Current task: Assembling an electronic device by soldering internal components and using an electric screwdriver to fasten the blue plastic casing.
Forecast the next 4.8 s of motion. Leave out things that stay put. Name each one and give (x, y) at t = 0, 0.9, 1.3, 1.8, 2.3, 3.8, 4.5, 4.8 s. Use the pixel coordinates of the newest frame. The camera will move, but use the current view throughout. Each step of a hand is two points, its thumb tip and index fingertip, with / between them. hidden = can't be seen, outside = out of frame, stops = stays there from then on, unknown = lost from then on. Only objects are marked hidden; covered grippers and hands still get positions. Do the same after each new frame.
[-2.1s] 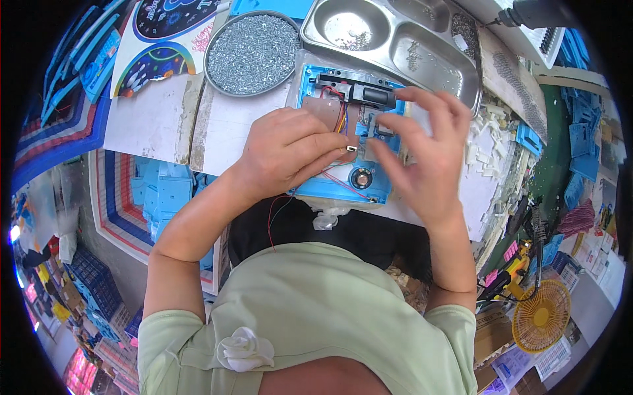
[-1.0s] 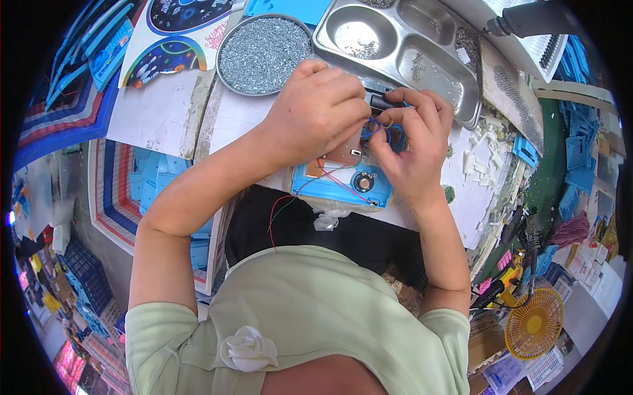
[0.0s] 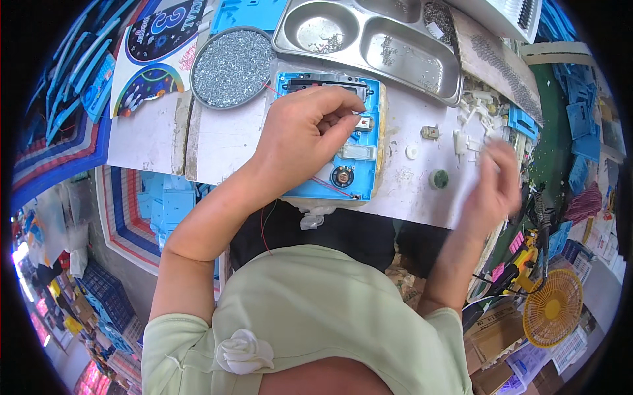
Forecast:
black soldering iron: (544, 225) (519, 251) (442, 174) (432, 168) (432, 174) hidden (448, 179) (446, 177)
left hand: (352, 119)/(354, 110) (351, 122)/(357, 113) (348, 124)/(355, 114) (348, 124)/(354, 115) (350, 123)/(355, 116) (345, 131)/(353, 124) (341, 130)/(354, 121) (346, 129)/(358, 121)
right hand: (481, 160)/(486, 155) (519, 268)/(525, 258) (424, 197)/(434, 183) (410, 192)/(419, 177) (409, 196)/(421, 183) unknown

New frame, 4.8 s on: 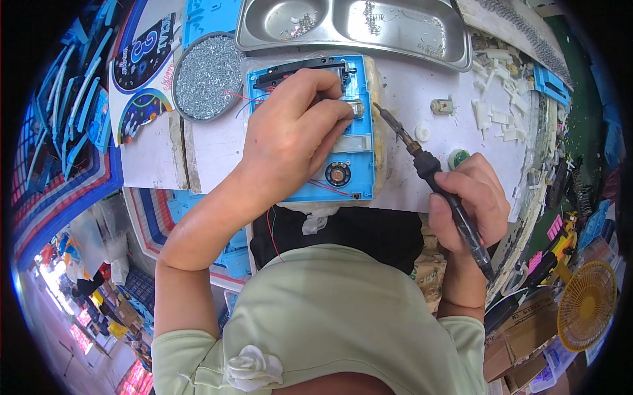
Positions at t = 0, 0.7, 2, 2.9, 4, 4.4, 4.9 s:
black soldering iron: (440, 182) (427, 189) (424, 188) (441, 188) (450, 146) (344, 63) (355, 87)
thin red wire: (247, 98) (247, 98) (247, 98) (247, 98) (276, 104) (285, 102) (297, 100)
left hand: (337, 118)/(345, 108) (340, 118)/(346, 107) (341, 119)/(347, 107) (343, 119)/(346, 108) (295, 101)/(291, 95) (307, 98)/(303, 90) (299, 108)/(294, 104)
right hand: (430, 189)/(442, 173) (418, 197)/(429, 181) (415, 194)/(424, 180) (431, 195)/(443, 183) (439, 172)/(458, 140) (311, 85)/(298, 23) (332, 97)/(323, 52)

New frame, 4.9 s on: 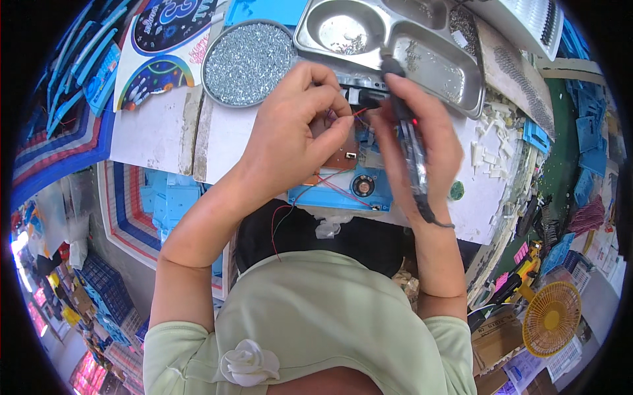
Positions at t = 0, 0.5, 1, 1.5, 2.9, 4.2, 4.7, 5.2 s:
black soldering iron: (405, 117) (434, 187) (419, 180) (421, 185) (418, 174) (424, 181) (419, 178) (426, 186)
thin red wire: (356, 114) (352, 111) (350, 111) (351, 111) hidden (340, 116) stops
right hand: (377, 118)/(393, 81) (416, 190)/(439, 172) (401, 183)/(417, 167) (405, 187)/(415, 175) (404, 176)/(413, 162) (408, 182)/(419, 168) (405, 178)/(414, 166) (411, 185)/(421, 173)

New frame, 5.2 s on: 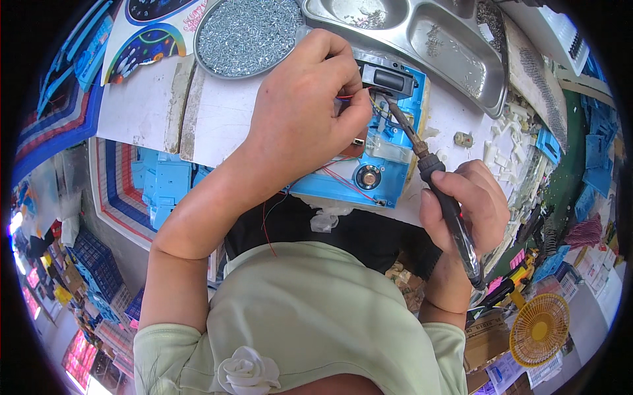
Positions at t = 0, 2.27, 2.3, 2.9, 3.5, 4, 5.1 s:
black soldering iron: (440, 186) (445, 231) (443, 231) (434, 221) (449, 223) (447, 224) (503, 250)
thin red wire: (350, 97) (341, 85) stops
left hand: (356, 94)/(346, 92) (353, 159)/(363, 153) (353, 159)/(362, 153) (353, 162)/(363, 153) stops
right hand: (422, 182)/(438, 172) (433, 236)/(445, 222) (432, 235)/(443, 221) (423, 226)/(431, 210) (439, 230)/(447, 209) (434, 231)/(442, 210) (506, 260)/(512, 241)

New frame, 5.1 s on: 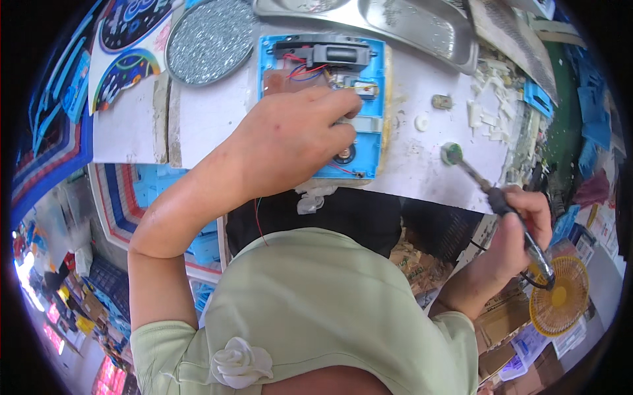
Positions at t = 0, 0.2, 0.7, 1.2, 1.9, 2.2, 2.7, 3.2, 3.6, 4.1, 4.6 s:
black soldering iron: (502, 207) (548, 244) (553, 240) (558, 218) stops
left hand: (328, 143)/(334, 135) (317, 140)/(326, 131) (310, 139)/(328, 126) (309, 131)/(331, 115) (341, 111)/(353, 91) (337, 110)/(348, 93) (333, 106)/(350, 86) (333, 102)/(346, 81) (318, 82)/(331, 71) (319, 79)/(323, 59) (331, 82)/(348, 54)
right hand: (508, 218)/(512, 198) (551, 247)/(553, 238) (558, 229)/(559, 225) (417, 115)/(424, 108) (381, 94)/(391, 95) (379, 98)/(384, 98) (364, 95)/(374, 96) (364, 95)/(378, 89) (586, 181)/(587, 180) (561, 202)/(565, 195) unknown

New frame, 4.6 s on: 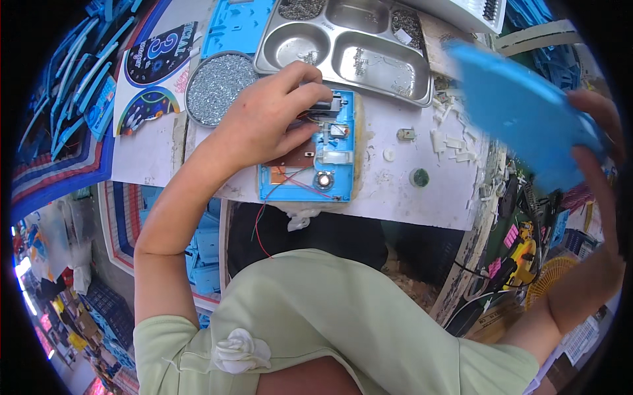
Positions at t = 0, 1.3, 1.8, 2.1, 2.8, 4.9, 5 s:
blue plastic casing cover: (524, 114) (365, 74) (438, 93) (452, 114) (326, 127) (313, 146) (313, 146)
left hand: (312, 126)/(322, 105) (306, 100)/(304, 63) (342, 178)/(337, 129) (349, 184)/(354, 136) (294, 160)/(274, 96) (227, 105)/(222, 104) (227, 104)/(223, 104)
right hand: (580, 141)/(577, 92) (437, 55)/outside (462, 155)/(468, 124) (475, 172)/(481, 144) (360, 177)/(383, 143) (247, 77)/(253, 72) (247, 75)/(253, 71)

